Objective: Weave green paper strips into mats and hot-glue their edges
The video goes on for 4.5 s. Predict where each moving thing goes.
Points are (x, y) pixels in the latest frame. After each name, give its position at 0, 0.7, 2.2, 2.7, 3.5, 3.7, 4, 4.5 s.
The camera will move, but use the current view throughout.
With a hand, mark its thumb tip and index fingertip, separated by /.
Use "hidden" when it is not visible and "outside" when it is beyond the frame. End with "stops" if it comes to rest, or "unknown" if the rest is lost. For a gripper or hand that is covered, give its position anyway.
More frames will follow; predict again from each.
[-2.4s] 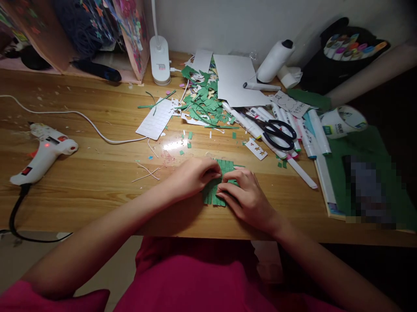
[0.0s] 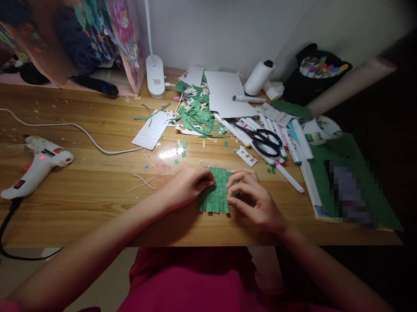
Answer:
left hand: (211, 183)/(213, 185) (212, 161)/(210, 168) (181, 141)/(182, 145) (194, 196)/(208, 167) (199, 201)/(212, 178) (200, 201)/(211, 178) stops
right hand: (227, 197)/(228, 200) (227, 163)/(220, 156) (237, 159)/(230, 158) (230, 194)/(221, 189) (231, 203)/(217, 205) (232, 202)/(218, 204) (229, 207)/(214, 209) (228, 206)/(217, 204)

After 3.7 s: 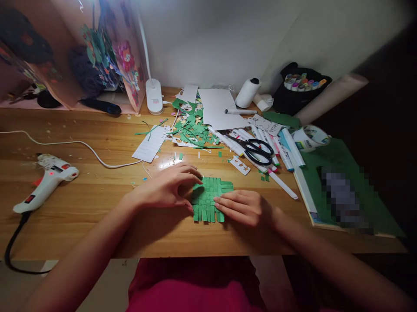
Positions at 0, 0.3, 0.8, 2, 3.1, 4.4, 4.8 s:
green woven paper mat: (212, 198) (212, 199) (212, 198) (218, 166) (213, 152) (208, 217) (206, 215)
left hand: (195, 211)/(205, 188) (196, 210)/(203, 187) (197, 209)/(203, 187) (203, 175)/(206, 174) (204, 167)/(205, 165) (214, 188)/(209, 201) (210, 184)/(208, 199)
right hand: (227, 211)/(213, 213) (224, 216)/(210, 219) (222, 215)/(212, 213) (216, 183)/(216, 169) (215, 169)/(223, 155) (214, 184)/(215, 185) (219, 190)/(217, 190)

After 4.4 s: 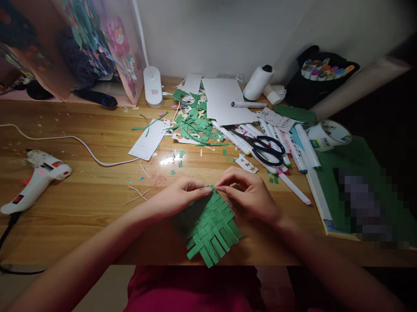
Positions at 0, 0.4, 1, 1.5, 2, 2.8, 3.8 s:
green woven paper mat: (210, 224) (208, 222) (205, 224) (204, 212) (205, 207) (203, 204) (196, 207)
strip of clear tape: hidden hidden (220, 201) (226, 199) (231, 193) hidden hidden
left hand: (218, 193)/(211, 206) (213, 188)/(210, 203) (220, 199)/(203, 207) (213, 189)/(205, 198) (210, 181)/(206, 188) (208, 178)/(202, 186) (206, 181)/(195, 186)
right hand: (217, 187)/(219, 188) (223, 195)/(221, 195) (225, 200)/(223, 206) (232, 202)/(234, 206) (245, 202)/(250, 200) (259, 166)/(267, 152) (333, 123)/(330, 117)

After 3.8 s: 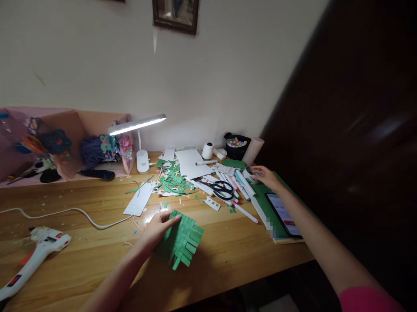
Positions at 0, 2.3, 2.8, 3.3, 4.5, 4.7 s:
green woven paper mat: (180, 238) (176, 181) stops
green woven paper mat: hidden hidden hidden (283, 174) (191, 223) (190, 223)
left hand: (184, 216)/(179, 225) (120, 236)/(116, 226) (99, 242)/(97, 235) (120, 229)/(118, 224) (192, 241)/(189, 232) (190, 238)/(190, 232)

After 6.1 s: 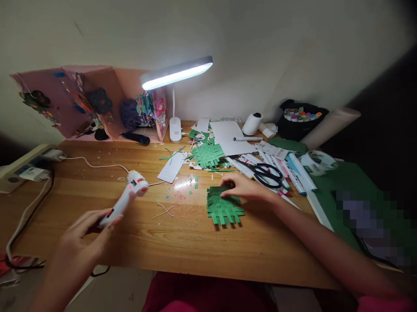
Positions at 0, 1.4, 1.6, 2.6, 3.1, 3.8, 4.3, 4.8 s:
green woven paper mat: (224, 206) (217, 187) stops
white hot glue gun: (128, 194) (107, 197) stops
left hand: (120, 218)/(115, 215) (106, 216)/(102, 210) (148, 202)/(146, 191) (207, 195)/(210, 195) (210, 195)/(211, 194) (211, 197)/(210, 199) (211, 195)/(208, 202) (216, 195)/(210, 195)
right hand: (220, 195)/(219, 190) (232, 196)/(227, 198) (232, 196)/(226, 197) (228, 196)/(224, 196) (228, 195)/(224, 197) (220, 196)/(220, 198) (222, 194)/(220, 196) (225, 195)/(223, 195)

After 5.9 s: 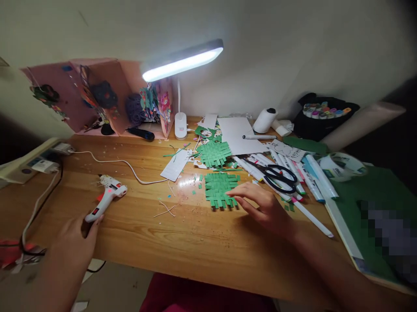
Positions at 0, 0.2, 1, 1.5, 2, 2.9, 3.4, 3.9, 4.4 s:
white hot glue gun: (108, 195) (110, 195) (252, 206) (261, 205) (259, 209) (246, 209) (246, 210) (257, 215) (273, 216)
left hand: (104, 215)/(98, 213) (106, 213)/(100, 217) (222, 219)/(219, 219) (212, 196)/(211, 200) (212, 194)/(210, 197) (212, 193)/(209, 196) (212, 193)/(210, 197) (213, 196)/(210, 199) (212, 196)/(212, 200)
right hand: (238, 198)/(229, 195) (234, 213)/(224, 213) (239, 209)/(228, 200) (252, 211)/(253, 238) (252, 218)/(258, 249) (240, 220)/(247, 241) (240, 219)/(249, 243) (253, 222)/(247, 242) (265, 224)/(247, 220)

